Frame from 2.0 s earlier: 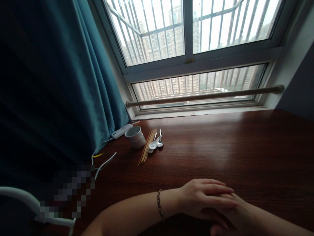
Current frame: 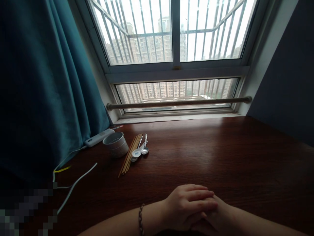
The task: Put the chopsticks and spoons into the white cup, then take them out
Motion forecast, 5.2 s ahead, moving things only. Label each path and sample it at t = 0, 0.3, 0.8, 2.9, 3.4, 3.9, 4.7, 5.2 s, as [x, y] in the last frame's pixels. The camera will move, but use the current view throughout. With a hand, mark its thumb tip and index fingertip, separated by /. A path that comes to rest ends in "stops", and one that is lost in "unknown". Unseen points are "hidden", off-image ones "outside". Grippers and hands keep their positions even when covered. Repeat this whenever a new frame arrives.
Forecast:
white ceramic spoon: [138, 151] [138, 151] [138, 151] [143, 148] [189, 147] [219, 153] stops
round metal spoon: [145, 147] [145, 147] [145, 147] [145, 145] [186, 146] [217, 152] [216, 156] [219, 162]
oval metal spoon: [138, 149] [138, 149] [138, 149] [146, 143] [185, 139] [217, 148] [221, 149] [225, 152]
left hand: [208, 219]/[218, 207] [209, 220]/[218, 206] [194, 180]/[197, 174] unknown
right hand: [194, 227]/[186, 221] [195, 227]/[188, 221] [195, 210]/[186, 198] [143, 145]/[146, 147] [185, 141]/[187, 142] [212, 144]/[214, 149] [215, 148]/[217, 147] [197, 143]/[197, 142]

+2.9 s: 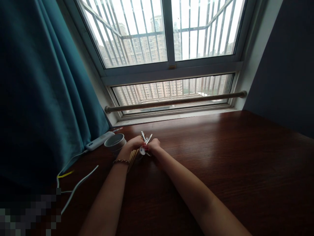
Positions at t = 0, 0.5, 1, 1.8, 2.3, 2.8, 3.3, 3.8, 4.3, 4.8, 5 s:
bunch of wooden chopsticks: [132, 158] [132, 158] [132, 158] [132, 158] [132, 158] [136, 152] [142, 153] [182, 153] [190, 155] stops
white ceramic spoon: [144, 147] [188, 143] [218, 147] stops
round metal spoon: [146, 144] [185, 142] [215, 146] [215, 150] [216, 154] stops
oval metal spoon: [147, 142] [183, 135] [215, 142] [218, 143] [222, 144] stops
right hand: [144, 145]/[147, 147] [184, 138]/[186, 139] [210, 139]/[213, 144] [213, 143]/[215, 142] [196, 139]/[196, 138] [138, 149]/[137, 151] [142, 150]/[143, 153] [181, 154]/[181, 157] [188, 157]/[190, 159] [187, 156]/[192, 159] [187, 152]/[194, 157]

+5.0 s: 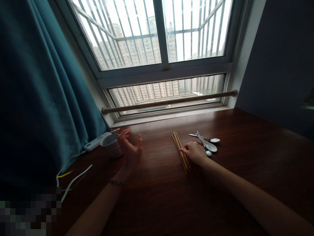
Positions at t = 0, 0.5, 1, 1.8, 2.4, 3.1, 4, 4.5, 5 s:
white cup: [112, 146] [112, 144] [151, 145] [173, 150] [224, 122] [219, 129] stops
left hand: [142, 136]/[130, 131] [123, 143]/[99, 145] [160, 154]/[141, 141] [179, 160]/[162, 141] [179, 154]/[179, 146] [176, 154]/[180, 153] [175, 153]/[175, 152] [175, 152]/[176, 151] [173, 142]/[172, 142]
right hand: [180, 149]/[187, 153] [179, 149]/[181, 151] [167, 165]/[174, 139] [177, 151]/[177, 134] [219, 123]/[237, 111] [218, 130]/[228, 116] [218, 123]/[221, 114] [186, 158]/[187, 158] [188, 141]/[190, 142]

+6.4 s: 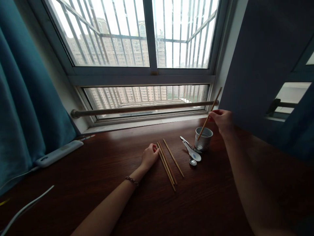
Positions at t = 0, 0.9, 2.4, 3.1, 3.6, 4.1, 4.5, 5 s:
bunch of wooden chopsticks: [169, 164] [169, 164] [190, 158] [221, 122] [218, 123] stops
left hand: [159, 148]/[157, 147] [160, 149]/[156, 150] [203, 127]/[201, 126] [172, 149]/[168, 150] [174, 146]/[171, 146] [203, 104]/[200, 102] [215, 123]/[212, 122] [214, 130]/[211, 128]
right hand: [204, 115]/[205, 115] [211, 127]/[211, 125] [200, 117]/[198, 117] [226, 109]/[225, 110] [217, 119]/[219, 118] [225, 113]/[228, 113] [231, 111]/[233, 112] [231, 121]/[235, 118]

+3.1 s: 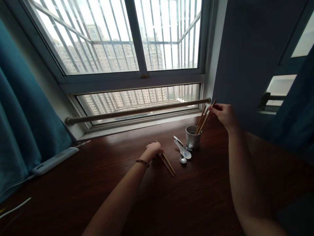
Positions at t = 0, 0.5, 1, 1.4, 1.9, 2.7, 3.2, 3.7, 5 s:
white ceramic spoon: [184, 152] [184, 152] [184, 152] [184, 152] [184, 152] [184, 152] [181, 126] [193, 126] [197, 131]
left hand: [163, 150]/[159, 151] [165, 146]/[162, 147] [184, 105]/[182, 102] [200, 122]/[198, 120] [200, 128]/[198, 126] [175, 148]/[174, 149] stops
right hand: [208, 108]/[208, 108] [203, 117]/[206, 117] [209, 111]/[213, 111] [213, 108]/[217, 110] [215, 118]/[219, 115] [174, 144]/[177, 142] [182, 116]/[184, 118] [194, 124]/[196, 123] [203, 137]/[200, 133]

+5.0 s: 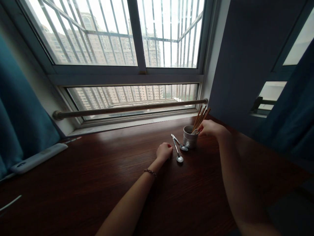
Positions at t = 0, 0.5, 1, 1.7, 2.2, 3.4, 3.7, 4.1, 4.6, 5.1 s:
round metal spoon: [177, 151] [177, 151] [178, 151] [161, 137] [177, 120] [182, 124] stops
oval metal spoon: [180, 144] [180, 144] [180, 144] [175, 141] [199, 145] [188, 124] [185, 125] [182, 125] stops
left hand: [172, 148]/[171, 148] [172, 148]/[170, 148] [176, 145]/[173, 145] [159, 126]/[159, 129] [173, 112]/[175, 115] [184, 125]/[184, 126] [180, 127]/[180, 129] [159, 153]/[160, 162] [147, 208]/[156, 185] [149, 219]/[158, 189]
right hand: [201, 136]/[198, 133] [200, 135]/[198, 129] [184, 138]/[184, 138] [171, 142]/[173, 141] [202, 147]/[200, 149] [188, 129]/[189, 130] [189, 131]/[188, 132] [164, 133]/[172, 142] [135, 235]/[132, 219] [135, 233]/[129, 208]

